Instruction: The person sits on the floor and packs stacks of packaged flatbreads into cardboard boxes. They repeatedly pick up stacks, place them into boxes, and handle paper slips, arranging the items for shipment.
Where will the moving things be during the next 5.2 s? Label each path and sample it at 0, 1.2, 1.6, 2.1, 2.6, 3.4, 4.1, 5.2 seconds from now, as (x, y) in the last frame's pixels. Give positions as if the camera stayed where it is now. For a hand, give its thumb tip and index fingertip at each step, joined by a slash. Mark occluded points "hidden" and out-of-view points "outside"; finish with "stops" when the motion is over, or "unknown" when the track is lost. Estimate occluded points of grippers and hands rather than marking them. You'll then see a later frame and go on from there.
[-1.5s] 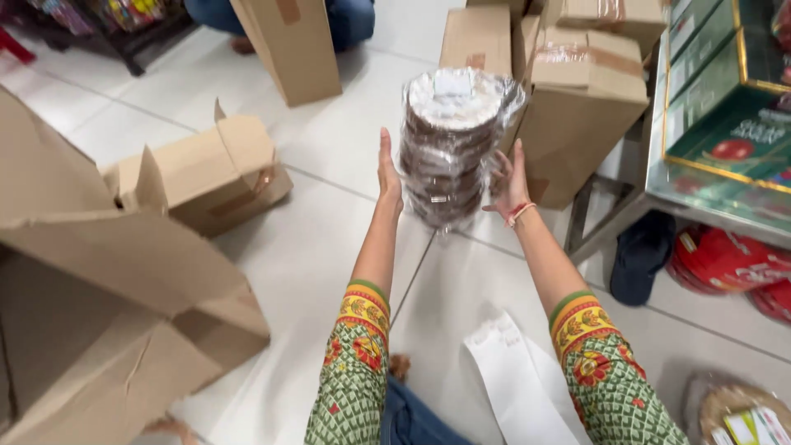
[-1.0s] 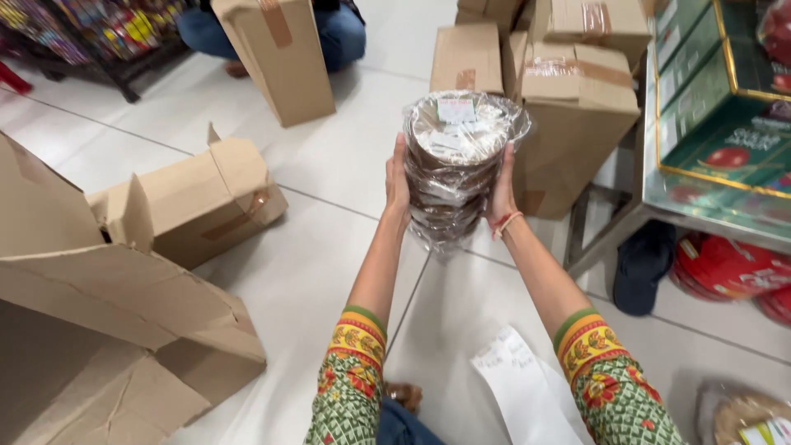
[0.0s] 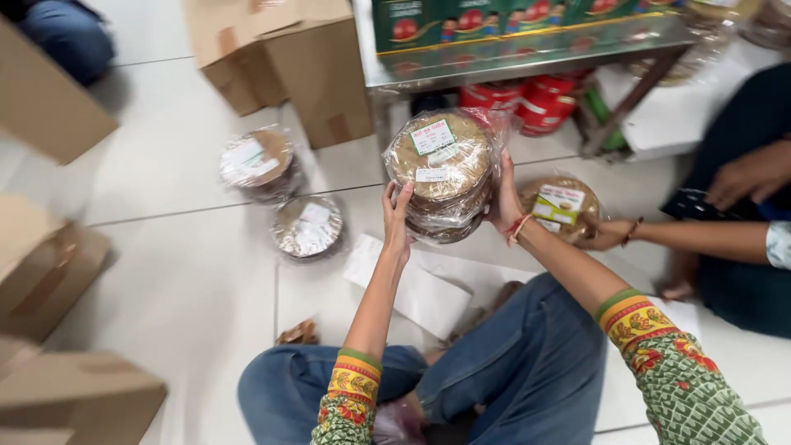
tall stack of wrapped brown flatbreads: (442, 171) (542, 211) stops
medium stack of wrapped brown flatbreads: (260, 164) (260, 164) (260, 164) (253, 170) (271, 179) (307, 270) (492, 227) (534, 214)
short stack of wrapped brown flatbreads: (307, 227) (313, 218) (310, 239) (300, 237) (229, 225) (293, 240) (493, 184) (553, 193)
left hand: (406, 185)/(390, 183) (327, 216)/(318, 209) (303, 247)/(288, 262) (288, 245)/(279, 260) (209, 242)/(213, 239) (235, 254)/(268, 245) (429, 170)/(447, 178) (302, 225)/(307, 223)
right hand: (511, 156)/(478, 157) (387, 200)/(387, 192) (299, 164)/(319, 180) (281, 162)/(279, 169) (297, 195)/(298, 192) (321, 211)/(323, 225) (537, 173)/(507, 181) (357, 145)/(350, 140)

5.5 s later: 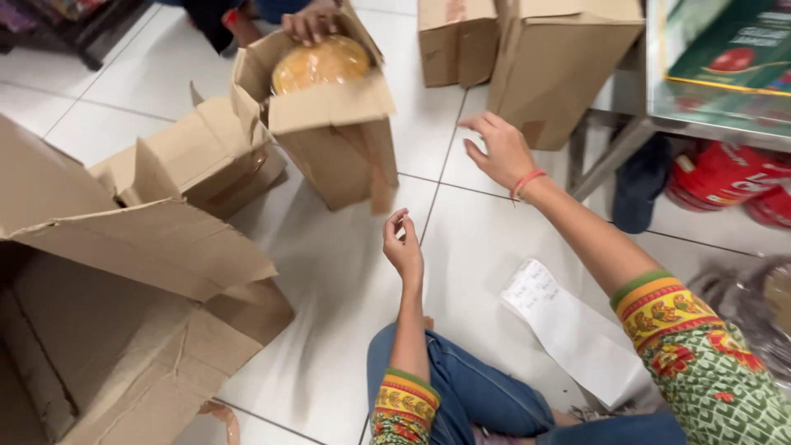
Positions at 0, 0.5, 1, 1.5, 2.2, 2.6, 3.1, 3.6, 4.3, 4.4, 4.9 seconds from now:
tall narrow cardboard box: (326, 114) (319, 168) (361, 203) (472, 236) (470, 209) (472, 202) (467, 196) (475, 204) (476, 204) (473, 204) (461, 197)
wrapped golden flatbread pack: (320, 67) (297, 135) (342, 172) (486, 227) (476, 197) (473, 192) (464, 180) (477, 175) (697, 263) (644, 269) (606, 296)
left hand: (411, 215)/(412, 210) (399, 217)/(338, 224) (326, 236)/(314, 222) (330, 204)/(362, 176) (425, 205)/(399, 161) (446, 204)/(426, 166) (501, 272)/(411, 185) (501, 266)/(405, 185) (512, 265)/(479, 225) (502, 268)/(479, 230) (485, 255)/(474, 242)
right hand: (470, 139)/(465, 128) (384, 198)/(352, 164) (441, 229)/(421, 226) (500, 242)/(470, 230) (503, 178)/(522, 173) (491, 198)/(517, 154) (482, 178)/(518, 144) (487, 155)/(539, 135) (650, 253)/(677, 227) (620, 268)/(635, 244) (556, 269)/(559, 250)

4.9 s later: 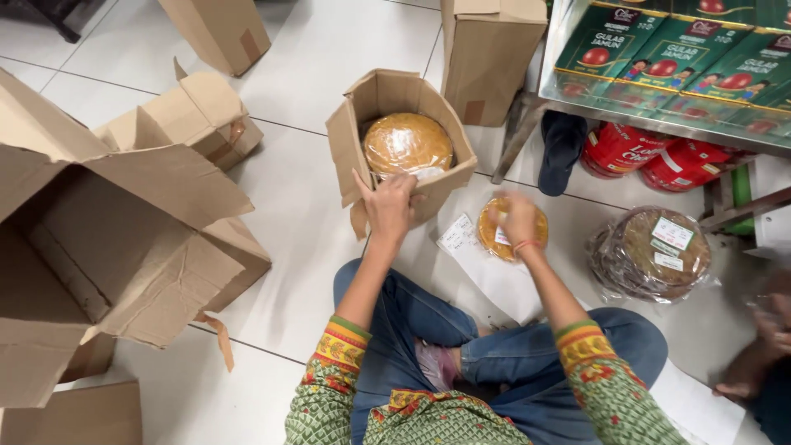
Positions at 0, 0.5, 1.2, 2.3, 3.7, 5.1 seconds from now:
tall narrow cardboard box: (403, 148) (422, 173) (414, 169) (416, 167) (408, 154) (419, 163)
wrapped golden flatbread pack: (512, 227) (506, 245) (506, 245) (506, 245) hidden hidden
wrapped golden flatbread pack: (407, 145) (437, 191) (450, 184) (511, 237) (511, 237) hidden
wrapped golden flatbread pack: hidden hidden (420, 179) (420, 179) (547, 217) (514, 230)
wrapped golden flatbread pack: hidden hidden hidden hidden (414, 167) (423, 185)
left hand: (422, 197)/(414, 185) (447, 236)/(447, 231) (433, 221)/(429, 194) (438, 233)/(437, 228) (427, 208)/(419, 199) (423, 222)/(426, 232)
right hand: (487, 219)/(491, 204) (398, 151)/(413, 146) (468, 214)/(488, 176) (456, 152)/(458, 142) (518, 224)/(529, 213) (435, 212)/(438, 176)

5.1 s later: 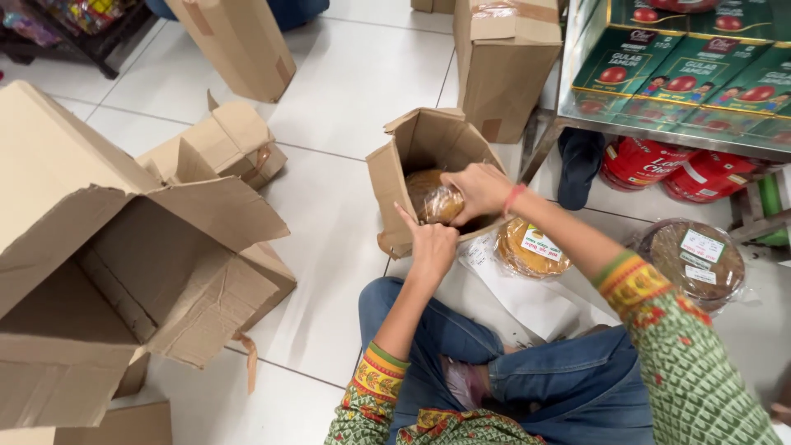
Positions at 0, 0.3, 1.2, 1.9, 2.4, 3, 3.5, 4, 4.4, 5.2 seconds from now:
tall narrow cardboard box: (435, 179) (425, 173) (432, 182) (439, 189) (419, 173) (426, 176) (443, 196) (426, 177) (365, 197) (379, 208)
wrapped golden flatbread pack: (441, 201) (475, 174) (535, 236) (535, 236) (535, 236) hidden hidden hidden hidden hidden
wrapped golden flatbread pack: hidden (432, 201) (432, 201) (436, 210) (559, 178) (541, 233) stops
wrapped golden flatbread pack: hidden hidden hidden hidden (427, 198) (427, 198) (443, 220) (430, 195) (498, 114) (453, 210)
left hand: (442, 237)/(445, 247) (442, 228)/(436, 235) (440, 242)/(442, 251) (446, 254)/(449, 262) (429, 231)/(434, 229) (432, 237)/(440, 232) (453, 265)/(452, 273) (435, 234)/(436, 241) (391, 240)/(386, 237) (403, 284)/(408, 274)
right hand: (454, 228)/(455, 192) (485, 210)/(515, 182) (473, 168)/(474, 163) (450, 235)/(441, 194) (543, 211)/(572, 186) (526, 237)/(528, 210) (417, 204)/(419, 181) (452, 225)/(455, 193) (485, 154)/(522, 127) (463, 154)/(464, 151)

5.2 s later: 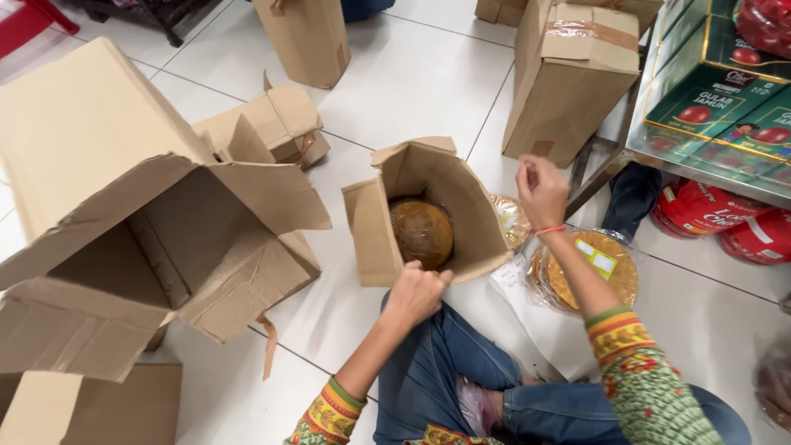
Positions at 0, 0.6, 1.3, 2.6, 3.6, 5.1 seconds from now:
tall narrow cardboard box: (423, 213) (434, 227) (422, 199) (429, 222) (424, 220) (389, 161)
wrapped golden flatbread pack: (419, 232) (430, 236) (459, 174) (492, 222) stops
wrapped golden flatbread pack: hidden hidden (415, 224) (420, 232) (429, 238) (501, 188)
left hand: (433, 291)/(440, 283) (449, 301)/(438, 302) (443, 267)/(420, 264) (438, 296)/(431, 295) (433, 293)/(424, 294) (436, 187)/(421, 188)
right hand: (516, 172)/(517, 170) (413, 225)/(423, 194) (461, 207)/(487, 178) (408, 211)/(413, 204) (415, 234)/(420, 201) (497, 204)/(502, 182)

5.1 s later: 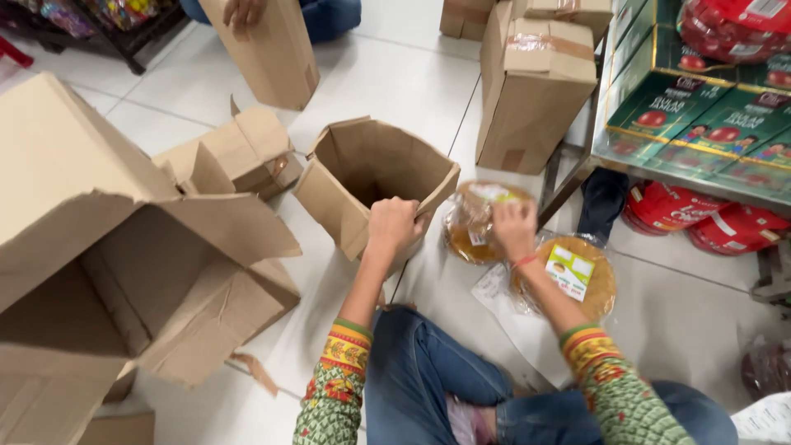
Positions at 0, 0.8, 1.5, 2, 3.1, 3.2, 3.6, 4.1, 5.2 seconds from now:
long white label sheet: (525, 324) (502, 326) (504, 334) (513, 351) (513, 354) (512, 355) (508, 352) (510, 344) (517, 347)
small white price sticker: hidden hidden hidden hidden hidden hidden (522, 318) (551, 310) (555, 297)
left hand: (426, 213)/(411, 214) (489, 300)/(460, 290) (473, 309)/(457, 303) (494, 328)/(491, 320) (495, 329)/(495, 325) (495, 328)/(495, 325) (494, 328)/(495, 325) (486, 321)/(462, 308) (547, 290)/(542, 286)
right hand: (489, 224)/(492, 201) (517, 330)/(511, 310) (510, 308)/(511, 291) (508, 329)/(505, 317) (509, 333)/(507, 325) (507, 333)/(507, 324) (517, 327)/(521, 321) (560, 320)/(566, 313) (567, 300)/(569, 299)

